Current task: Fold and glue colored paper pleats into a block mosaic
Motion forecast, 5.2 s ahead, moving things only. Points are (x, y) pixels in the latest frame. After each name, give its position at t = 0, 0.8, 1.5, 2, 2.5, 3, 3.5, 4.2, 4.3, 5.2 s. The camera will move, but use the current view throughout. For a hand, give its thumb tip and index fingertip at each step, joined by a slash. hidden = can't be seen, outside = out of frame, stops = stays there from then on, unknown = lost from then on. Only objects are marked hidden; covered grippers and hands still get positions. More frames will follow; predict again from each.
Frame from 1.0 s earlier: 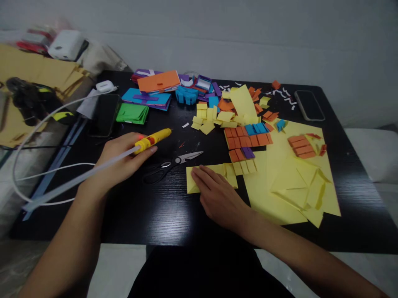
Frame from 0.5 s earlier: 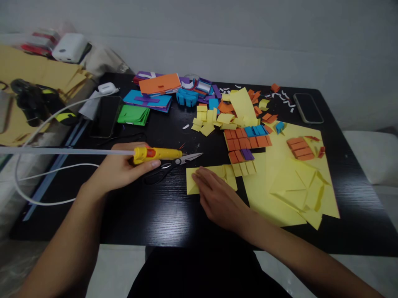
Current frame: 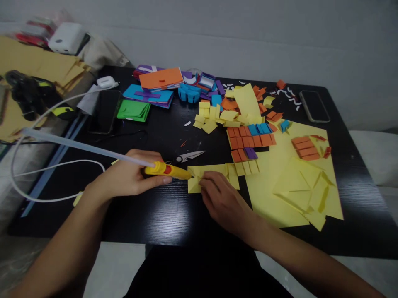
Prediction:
yellow hot glue gun: (161, 161) (172, 176) (171, 174) (158, 166) (150, 152) (146, 148) (147, 148) (180, 172) (189, 174) (198, 172)
right hand: (207, 188)/(197, 189) (201, 194)/(200, 199) (202, 192)/(199, 196) (199, 185)/(201, 192) (201, 196)/(195, 195) (195, 205)/(191, 189) (187, 215)/(188, 188) (226, 170)/(222, 159) (224, 169)/(221, 162) (222, 169)/(223, 167)

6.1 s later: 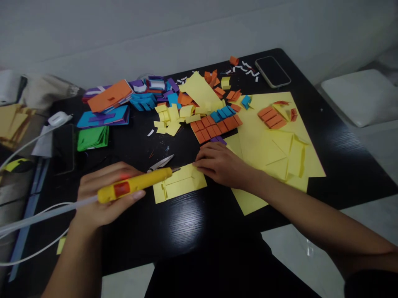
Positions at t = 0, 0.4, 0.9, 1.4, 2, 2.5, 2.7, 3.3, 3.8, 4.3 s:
yellow hot glue gun: (129, 186) (124, 178) (129, 177) (155, 184) (175, 189) (162, 190) (127, 180) (123, 150) (122, 148) (116, 152)
folded yellow paper base strip: (180, 183) (180, 183) (180, 183) (180, 183) (182, 181) (176, 181) (177, 191) stops
left hand: (145, 186)/(144, 183) (140, 179)/(136, 184) (143, 178)/(137, 184) (160, 188)/(157, 191) (177, 194)/(168, 198) (165, 194)/(164, 194) (138, 185)/(130, 188) (113, 162)/(114, 149) (106, 159)/(110, 144) (193, 208)/(173, 181)
right hand: (198, 166)/(193, 167) (204, 172)/(194, 173) (208, 177)/(193, 171) (210, 188)/(201, 185) (207, 191)/(203, 192) (204, 189)/(202, 190) (202, 185)/(203, 187) (203, 200)/(197, 187) (202, 207)/(197, 188) (190, 218)/(192, 176)

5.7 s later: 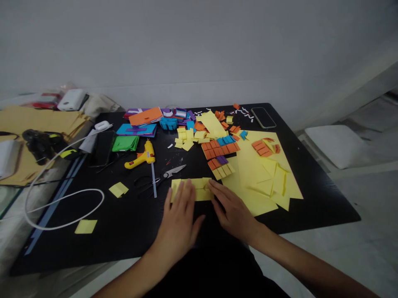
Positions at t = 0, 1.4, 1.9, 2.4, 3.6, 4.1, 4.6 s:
yellow hot glue gun: (146, 155) (146, 155) (146, 155) (146, 155) (145, 152) (145, 179) (158, 181)
left hand: (201, 212)/(197, 188) (221, 232)/(214, 201) (207, 221)/(204, 192) (195, 207)/(181, 181) (143, 159)/(140, 153) (150, 186)/(148, 188) (161, 186)/(150, 196)
right hand: (214, 201)/(206, 186) (218, 195)/(200, 186) (217, 195)/(199, 186) (215, 194)/(198, 185) (206, 177)/(200, 172) (186, 203)/(181, 193) (186, 203)/(181, 192)

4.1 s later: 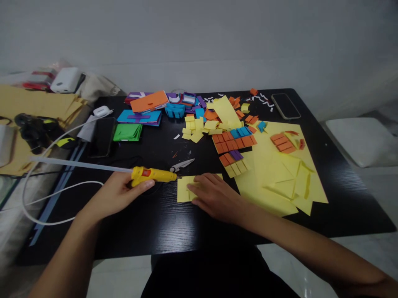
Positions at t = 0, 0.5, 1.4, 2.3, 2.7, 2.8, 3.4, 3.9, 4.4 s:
yellow hot glue gun: (149, 175) (163, 177) (155, 183) (164, 191) (150, 185) (139, 176) (146, 154) (142, 158) (142, 158)
orange, purple and yellow pleated paper block: (234, 163) (234, 163) (234, 163) (234, 163) (234, 163) (234, 163) (238, 165) (232, 169) (183, 191)
left hand: (154, 182)/(153, 183) (167, 182)/(155, 191) (158, 191)/(149, 199) (166, 199)/(152, 208) (154, 192)/(149, 192) (145, 184)/(141, 179) (136, 164)/(141, 152) (150, 177)/(155, 167) (183, 203)/(184, 183)
right hand: (194, 200)/(189, 189) (194, 200)/(188, 188) (190, 192)/(189, 189) (189, 190)/(187, 188) (190, 190)/(188, 190) (194, 186)/(191, 185) (238, 176)/(224, 153) (232, 183)/(229, 157) (193, 201)/(187, 181)

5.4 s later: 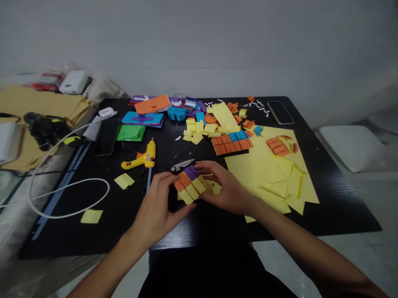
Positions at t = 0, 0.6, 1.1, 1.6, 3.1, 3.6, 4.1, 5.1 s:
orange, purple and yellow pleated paper block: (190, 185) (191, 185) (202, 186) (201, 190) (200, 194) (196, 217) (192, 222) (188, 196)
left hand: (189, 200)/(181, 177) (195, 201)/(181, 181) (196, 200)/(183, 175) (192, 189)/(189, 181) (193, 206)/(190, 205) (196, 242)/(189, 218) (173, 212)/(184, 211) (180, 210)/(181, 196)
right hand: (200, 194)/(194, 169) (199, 185)/(200, 170) (206, 182)/(199, 175) (200, 187)/(192, 189) (208, 181)/(202, 184) (207, 213)/(203, 207) (199, 255)/(204, 228) (197, 214)/(194, 200)

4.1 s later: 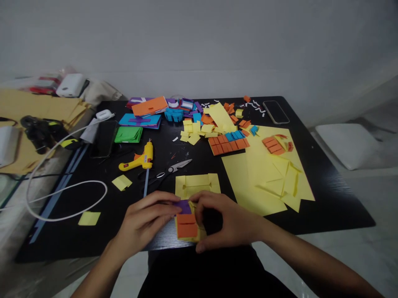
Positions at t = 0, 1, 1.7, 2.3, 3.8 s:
orange, purple and yellow pleated paper block: (189, 221) (186, 196) (190, 187) (186, 186) (196, 182)
left hand: (170, 212)/(181, 211) (177, 210)/(179, 196) (187, 208)/(178, 183) (179, 199)/(182, 175) (187, 200)/(177, 174)
right hand: (196, 253)/(201, 227) (194, 214)/(191, 200) (193, 181)/(196, 174) (188, 180)/(187, 171) (189, 197)/(201, 183)

